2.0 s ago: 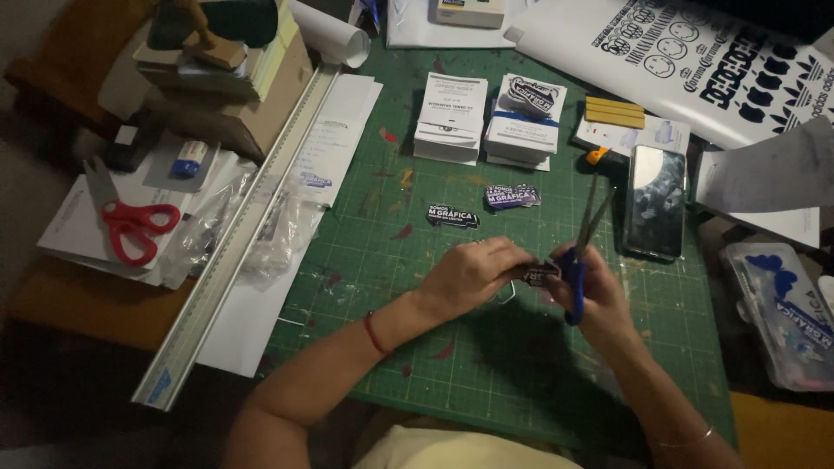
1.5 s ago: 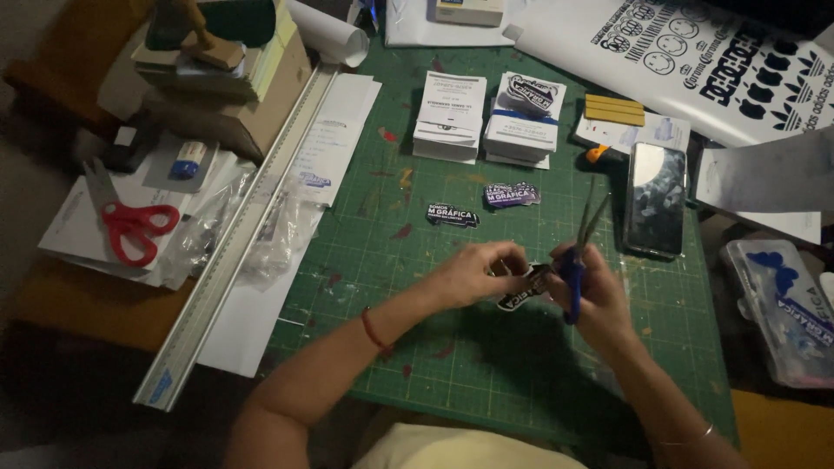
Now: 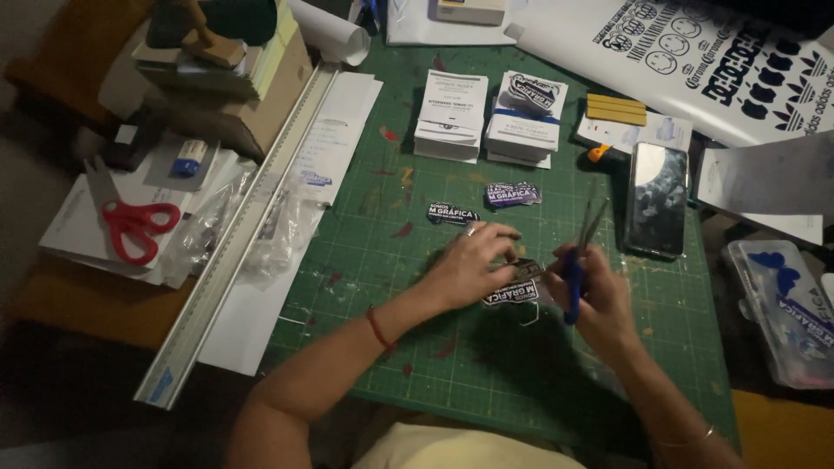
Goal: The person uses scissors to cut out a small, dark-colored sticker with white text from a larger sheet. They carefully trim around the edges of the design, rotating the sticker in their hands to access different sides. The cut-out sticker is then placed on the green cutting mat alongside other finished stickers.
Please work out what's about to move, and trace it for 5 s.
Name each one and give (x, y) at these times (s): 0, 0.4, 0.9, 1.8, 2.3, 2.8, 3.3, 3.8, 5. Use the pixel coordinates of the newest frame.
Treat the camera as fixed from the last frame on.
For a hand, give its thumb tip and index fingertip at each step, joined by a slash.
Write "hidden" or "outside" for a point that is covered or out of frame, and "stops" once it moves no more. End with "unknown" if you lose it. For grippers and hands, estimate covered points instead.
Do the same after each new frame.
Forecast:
blue-handled scissors: (575, 259) (580, 259) (597, 263) (596, 267) (581, 273) (537, 283) stops
black sticker with white text: (517, 267) (528, 267) (536, 272) (528, 275) (512, 256) (502, 244) stops
left hand: (512, 271)/(508, 262) (526, 270)/(522, 263) (529, 278)/(534, 272) (543, 295)/(537, 288) (527, 263)/(517, 284) (523, 244)/(513, 270) (522, 248)/(517, 263) (524, 255)/(517, 275) (530, 251)/(520, 276)
right hand: (547, 280)/(556, 255) (550, 278)/(563, 250) (558, 281)/(575, 253) (557, 285)/(579, 263) (545, 304)/(557, 266) (508, 329)/(512, 306) (513, 323)/(511, 304) (516, 316)/(514, 307) (515, 321)/(518, 309)

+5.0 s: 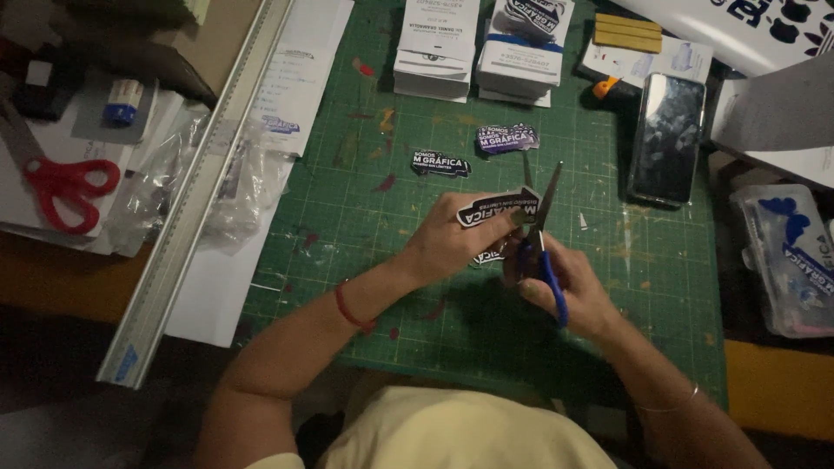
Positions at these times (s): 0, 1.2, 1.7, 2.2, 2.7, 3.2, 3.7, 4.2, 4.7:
left hand: (526, 211)/(513, 239) (515, 223)/(507, 242) (505, 207)/(515, 218) (507, 206)/(484, 236) (508, 207)/(477, 236) (510, 204)/(486, 236) (512, 209)/(482, 238) (510, 210)/(490, 240) (502, 210)/(492, 227)
right hand: (507, 288)/(510, 272) (514, 280)/(510, 264) (518, 275)/(510, 254) (516, 283)/(513, 282) (513, 286)/(509, 270) (515, 282)/(505, 265) (519, 281)/(509, 266) (522, 276)/(514, 257) (513, 281)/(512, 261)

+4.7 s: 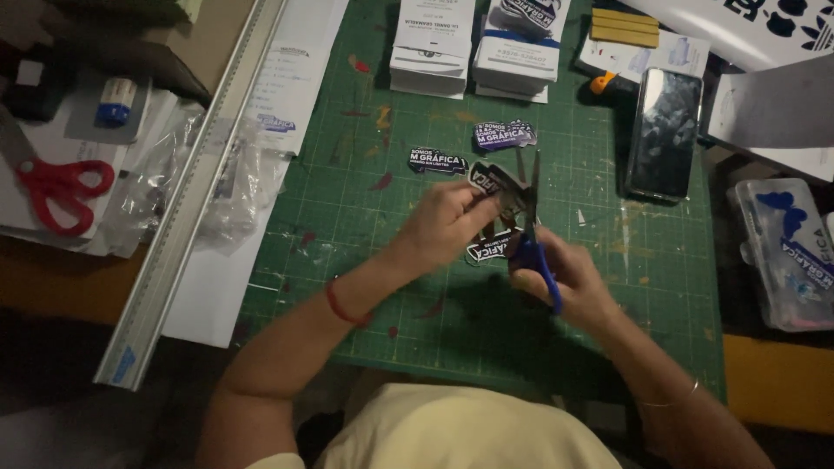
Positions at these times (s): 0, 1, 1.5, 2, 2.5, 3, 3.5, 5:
black sticker with white text: (500, 190) (509, 183) (512, 183) (515, 184) (533, 190) (533, 195) (529, 188) (534, 199)
left hand: (500, 207)/(490, 224) (506, 217)/(496, 216) (504, 220)/(490, 224) (495, 221)/(499, 212) (507, 204)/(503, 215) (508, 206)/(501, 217) (515, 221)/(508, 236) (530, 230)/(518, 263)

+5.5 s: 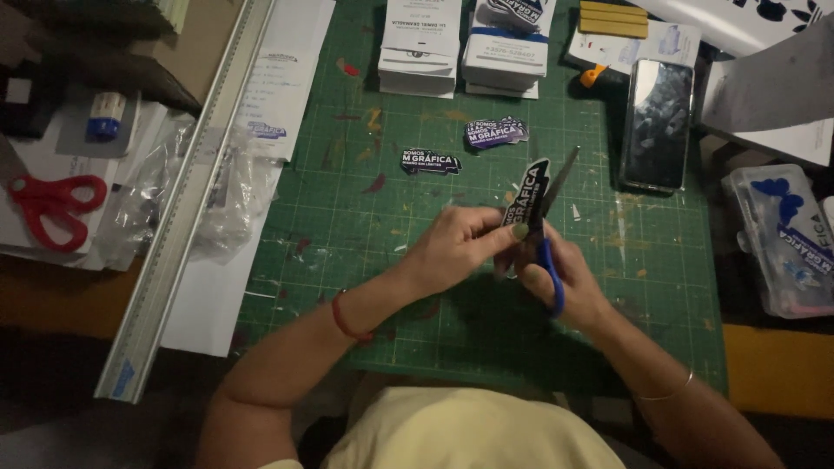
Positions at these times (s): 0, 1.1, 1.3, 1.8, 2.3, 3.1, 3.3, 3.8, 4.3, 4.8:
blue-handled scissors: (540, 231) (547, 224) (549, 223) (547, 221) (526, 228) (522, 230) (522, 230) (511, 237) stops
black sticker with white text: (526, 198) (531, 201) (532, 201) (524, 198) (510, 190) (501, 209) (500, 209) (485, 216) (480, 220) (481, 223)
left hand: (525, 230)/(512, 265) (522, 236)/(518, 264) (523, 237)/(517, 261) (505, 224)/(506, 248) (501, 205)/(507, 211) (505, 207)/(510, 222) (502, 208)/(510, 223) (480, 214)/(488, 228) (479, 218)/(485, 231) (481, 222)/(478, 238)
right hand: (509, 268)/(502, 253) (520, 257)/(512, 242) (523, 258)/(514, 242) (523, 258)/(515, 240) (506, 273)/(506, 251) (495, 270)/(494, 257) (496, 277)/(494, 262) (500, 287)/(496, 269) stops

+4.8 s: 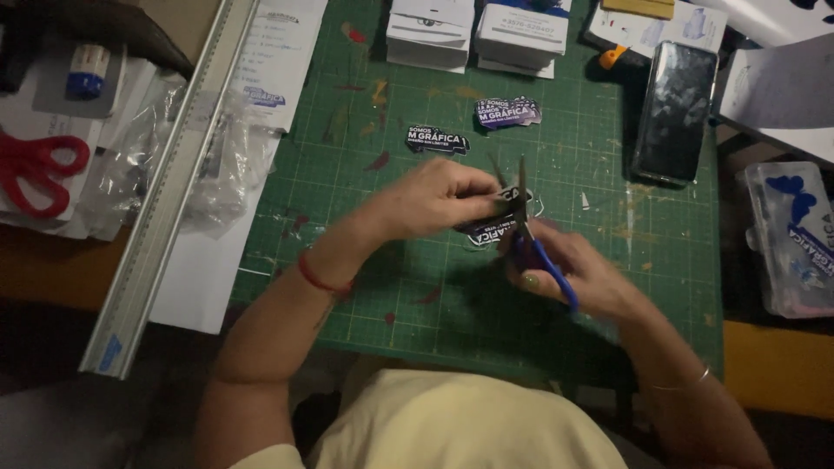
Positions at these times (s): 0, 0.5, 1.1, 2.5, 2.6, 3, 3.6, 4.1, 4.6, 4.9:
blue-handled scissors: (523, 228) (541, 223) (542, 221) (531, 223) (528, 223) (521, 231) (518, 233) (528, 228) (533, 219) (535, 217)
black sticker with white text: (495, 208) (523, 224) (524, 223) (496, 201) (491, 206) (485, 219) (484, 222) (479, 211) (482, 182) (488, 169)
left hand: (496, 207)/(491, 224) (528, 214)/(505, 243) (534, 217)/(505, 248) (491, 202)/(517, 200) (493, 204)/(518, 201) (492, 215)/(507, 218) (491, 217)/(485, 233) (490, 202)/(496, 214) (492, 192)/(497, 186) (490, 177)/(496, 176)
right hand: (511, 281)/(504, 261) (521, 280)/(509, 254) (530, 280)/(504, 237) (512, 272)/(514, 247) (506, 276)/(509, 253) (511, 286)/(505, 260) (509, 289)/(503, 265) (518, 276)/(516, 261) (522, 266)/(519, 253) (524, 262)/(524, 250)

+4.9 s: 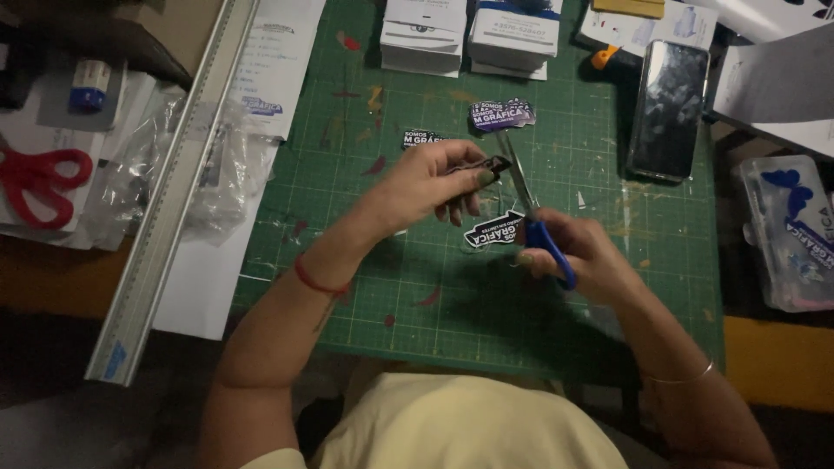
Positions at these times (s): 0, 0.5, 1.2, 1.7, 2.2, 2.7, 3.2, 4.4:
blue-handled scissors: (530, 215) (576, 199) (606, 198) (524, 218) (533, 215) stops
black sticker with white text: (482, 168) (495, 192) (520, 200) (494, 166) stops
left hand: (484, 176)/(491, 175) (490, 204)/(500, 201) (525, 239)/(517, 224) (510, 189)/(480, 233) (505, 192)/(475, 230) (505, 191)/(475, 231) (503, 198)/(481, 231) (498, 201)/(485, 225)
right hand: (520, 260)/(520, 248) (532, 238)/(542, 198) (550, 216)/(580, 188) (491, 271)/(494, 237) (503, 263)/(500, 243) (509, 267)/(509, 248) (508, 268)/(506, 245) (520, 271)/(512, 248)

